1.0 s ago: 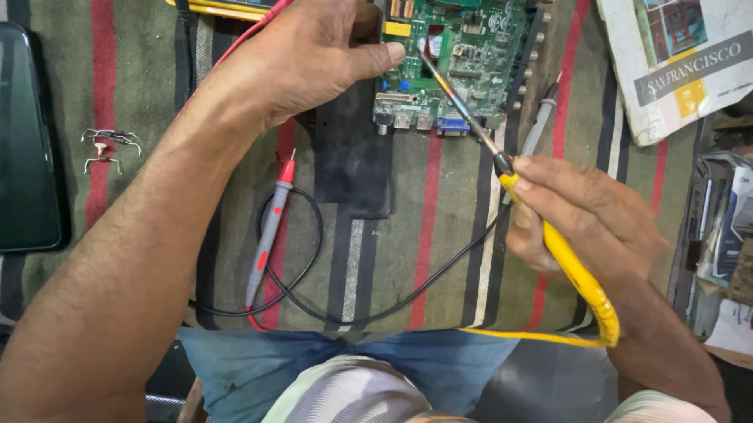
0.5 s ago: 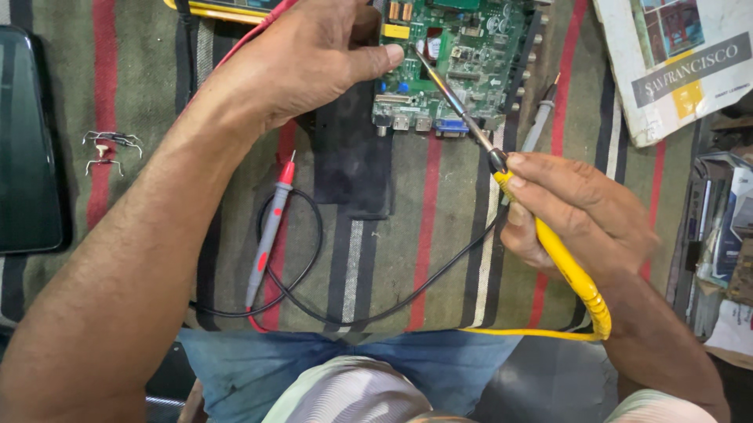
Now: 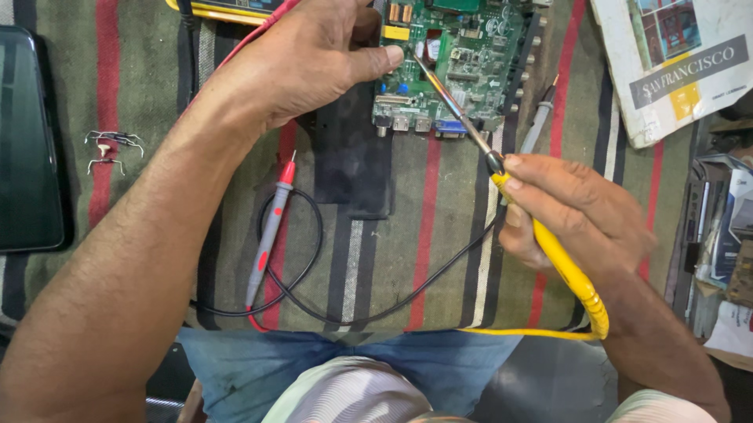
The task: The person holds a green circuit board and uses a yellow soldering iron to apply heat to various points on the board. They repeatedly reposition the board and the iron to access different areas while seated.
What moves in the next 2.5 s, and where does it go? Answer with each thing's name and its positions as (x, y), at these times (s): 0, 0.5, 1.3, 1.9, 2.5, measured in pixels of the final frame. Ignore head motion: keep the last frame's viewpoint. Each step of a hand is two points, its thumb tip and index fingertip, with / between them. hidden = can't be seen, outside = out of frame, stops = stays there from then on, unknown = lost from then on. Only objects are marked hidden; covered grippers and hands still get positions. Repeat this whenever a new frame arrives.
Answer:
yellow soldering iron: (508, 192) (505, 189) (503, 191) (506, 179) (502, 171)
right hand: (524, 203)/(521, 172) (514, 186)/(516, 175) (519, 187)/(518, 180) (515, 176)/(518, 167) (507, 180)/(517, 151)

